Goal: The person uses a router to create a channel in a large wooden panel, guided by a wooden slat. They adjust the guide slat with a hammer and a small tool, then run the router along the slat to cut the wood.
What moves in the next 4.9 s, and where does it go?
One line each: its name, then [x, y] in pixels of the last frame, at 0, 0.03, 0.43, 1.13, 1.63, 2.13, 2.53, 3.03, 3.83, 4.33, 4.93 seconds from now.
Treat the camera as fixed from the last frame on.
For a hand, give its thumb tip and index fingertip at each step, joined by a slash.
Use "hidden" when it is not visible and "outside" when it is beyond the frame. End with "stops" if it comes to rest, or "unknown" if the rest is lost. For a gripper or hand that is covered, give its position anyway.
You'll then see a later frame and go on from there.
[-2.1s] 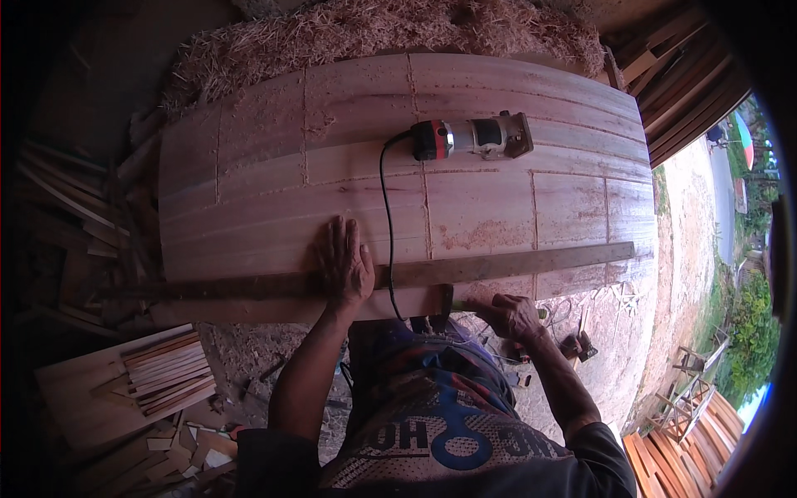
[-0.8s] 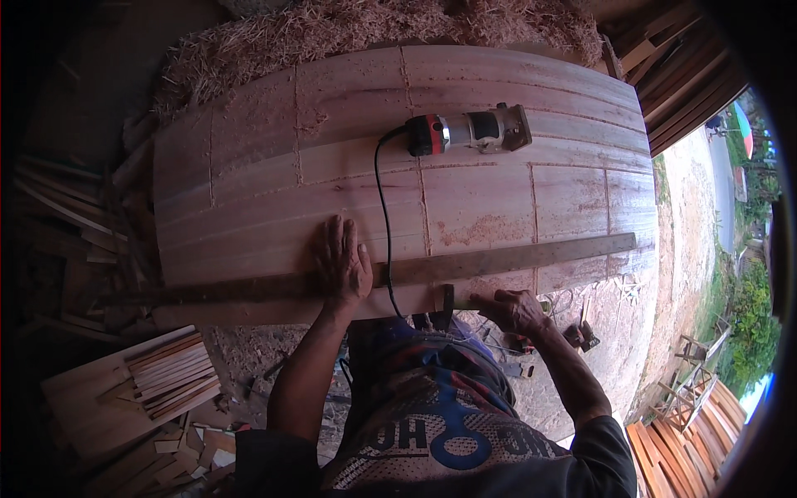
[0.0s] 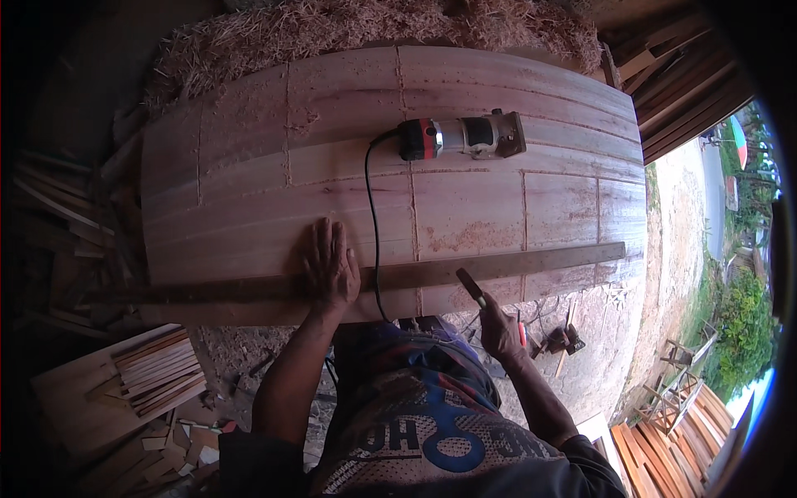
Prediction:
green-handled hammer: [481, 300] [479, 296] [478, 290] [471, 295] [423, 263] [319, 271] [232, 295] [178, 288] [196, 308] [213, 318] [213, 315]
long dark wooden slat: [336, 283] [338, 283] [337, 282] [339, 281] [274, 290] [279, 289] [263, 289] [257, 283] stops
left hand: [350, 254]/[339, 225] [350, 255]/[339, 225] [352, 253]/[341, 223] [355, 252]/[343, 222] [313, 262]/[291, 242] [166, 295]/[176, 301] [166, 289]/[179, 294] [167, 284]/[182, 287] [169, 286]/[182, 290] [168, 284]/[177, 287] [168, 285]/[175, 286]
right hand: [483, 312]/[485, 293] [482, 311]/[483, 292] [480, 306]/[480, 287] [476, 312]/[477, 293] [427, 278]/[421, 265] [329, 283]/[325, 271] [248, 295]/[224, 280] [204, 284]/[173, 283] [223, 304]/[189, 305] [233, 310]/[208, 313] [238, 317]/[212, 313]

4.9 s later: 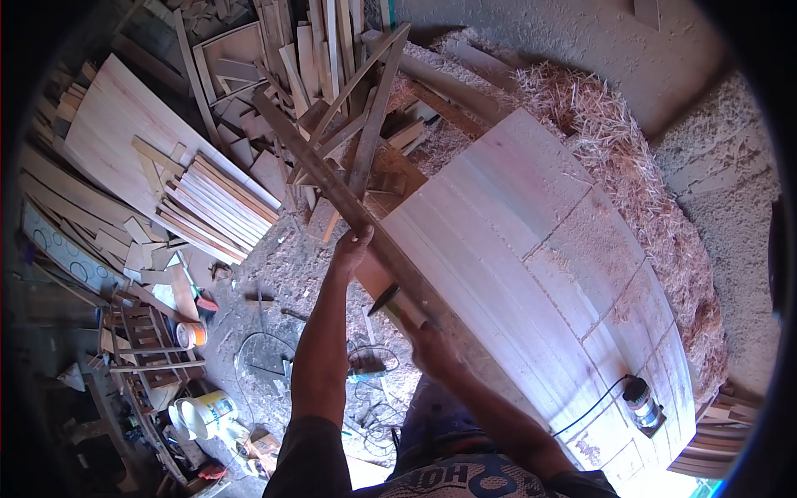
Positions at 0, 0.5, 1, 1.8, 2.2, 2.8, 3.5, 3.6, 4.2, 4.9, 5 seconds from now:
green-handled hammer: [396, 312] [395, 310] [398, 279] [615, 445] [618, 453] [614, 467] stops
black, red and silver trim router: [643, 405] [643, 405] [643, 405] [643, 405] [643, 405] [637, 394] [627, 409] [624, 418] [623, 435] [595, 428] [597, 427]
long dark wooden slat: [442, 320] [446, 324] [436, 320] [485, 367] [490, 371] [512, 391] stops
left hand: [373, 226]/[367, 226] [376, 226]/[368, 227] [369, 224]/[367, 227] [499, 357]/[490, 331] [498, 358]/[479, 336] [498, 373]/[492, 354] [562, 418]/[567, 401] [600, 440]/[607, 420] [626, 461]/[638, 436] [512, 380]/[490, 369] [514, 381]/[492, 369]
right hand: [418, 342]/[400, 313] [408, 333]/[402, 305] [417, 307]/[414, 279] [607, 454]/[610, 451] [618, 458]/[622, 453] [637, 427]/[638, 399] [619, 441]/[633, 411] [609, 451]/[623, 422] [592, 451]/[604, 425] [584, 453]/[584, 427] [589, 450]/[585, 422]

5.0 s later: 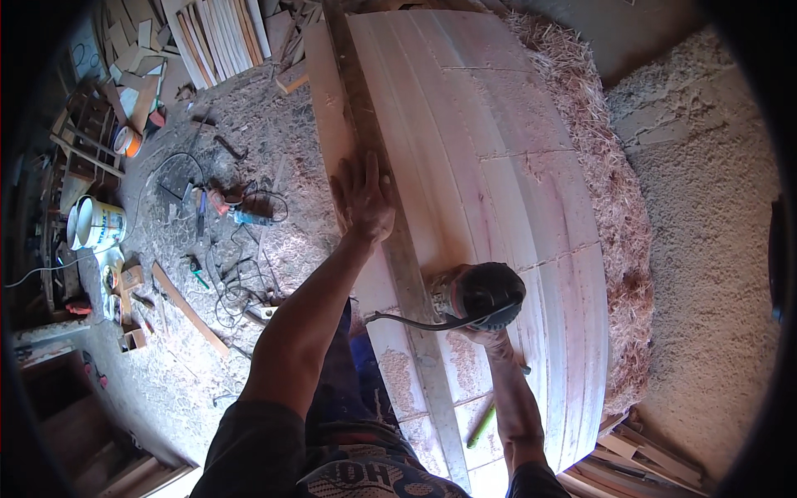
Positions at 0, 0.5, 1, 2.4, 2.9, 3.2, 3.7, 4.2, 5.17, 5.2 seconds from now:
black, red and silver trim router: [477, 298] [480, 307] [478, 312] [472, 276] [475, 298] [476, 307] [475, 307] [468, 260] [456, 261] [453, 260]
right hand: [460, 327]/[460, 282] [456, 319]/[468, 271] [463, 310]/[470, 277] [495, 280]/[465, 259] [504, 296]/[469, 266] [476, 314]/[467, 271] [477, 300]/[469, 268] [479, 249]/[447, 240] [482, 256]/[451, 234] [481, 254]/[451, 232]

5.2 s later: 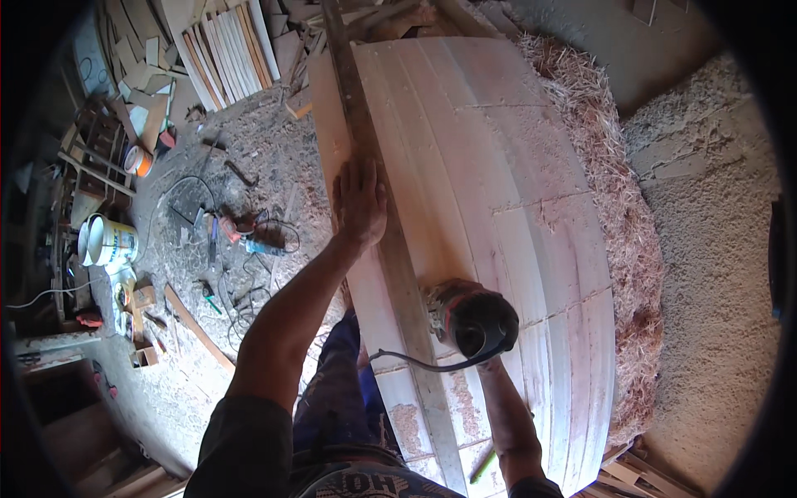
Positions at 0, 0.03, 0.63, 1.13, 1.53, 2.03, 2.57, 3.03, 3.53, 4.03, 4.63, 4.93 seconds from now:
black, red and silver trim router: [468, 317] [465, 316] [454, 269] [444, 219] [438, 186] [429, 156] [416, 133] [407, 102] [401, 70] [407, 75] [395, 51] [398, 51]
left hand: [383, 186]/[372, 159] [382, 187]/[370, 160] [382, 191]/[371, 164] [384, 194]/[374, 166] [390, 196]/[374, 163] [379, 182]/[367, 151] [366, 147]/[359, 117] [367, 148]/[362, 119] [369, 150]/[365, 120] [370, 152]/[365, 119] [371, 151]/[362, 117] [364, 145]/[353, 117]
right hand: [494, 314]/[465, 289] [494, 312]/[465, 287] [437, 278]/[435, 249] [410, 249]/[420, 210] [406, 215]/[413, 181] [400, 184]/[407, 156] [390, 160]/[400, 131] [383, 135]/[394, 107] [376, 99]/[388, 74] [381, 107]/[394, 79] [375, 88]/[387, 59] [374, 89]/[388, 60]

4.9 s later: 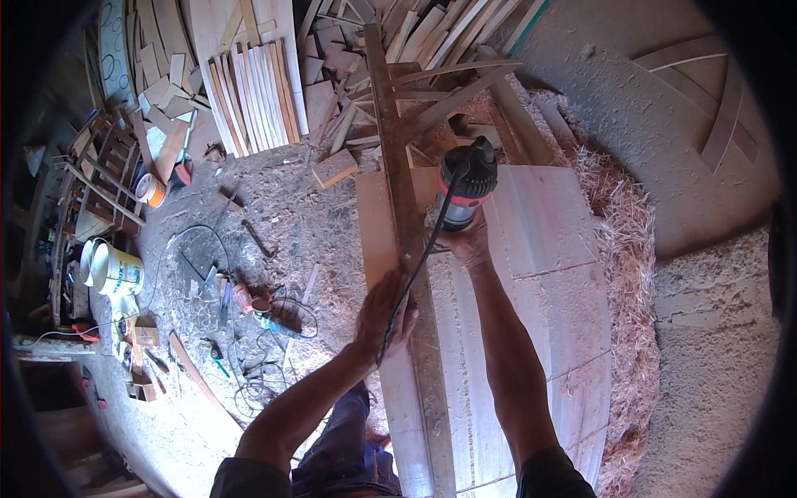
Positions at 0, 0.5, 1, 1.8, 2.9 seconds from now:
black, red and silver trim router: [462, 188] [468, 211] [462, 183] [449, 154] [462, 172]
left hand: [413, 308]/[405, 273] [399, 268]/[395, 225] unknown
right hand: [430, 235]/[448, 195] [430, 245]/[448, 213] [425, 216]/[441, 185] [419, 185]/[437, 155] [423, 207]/[439, 177]

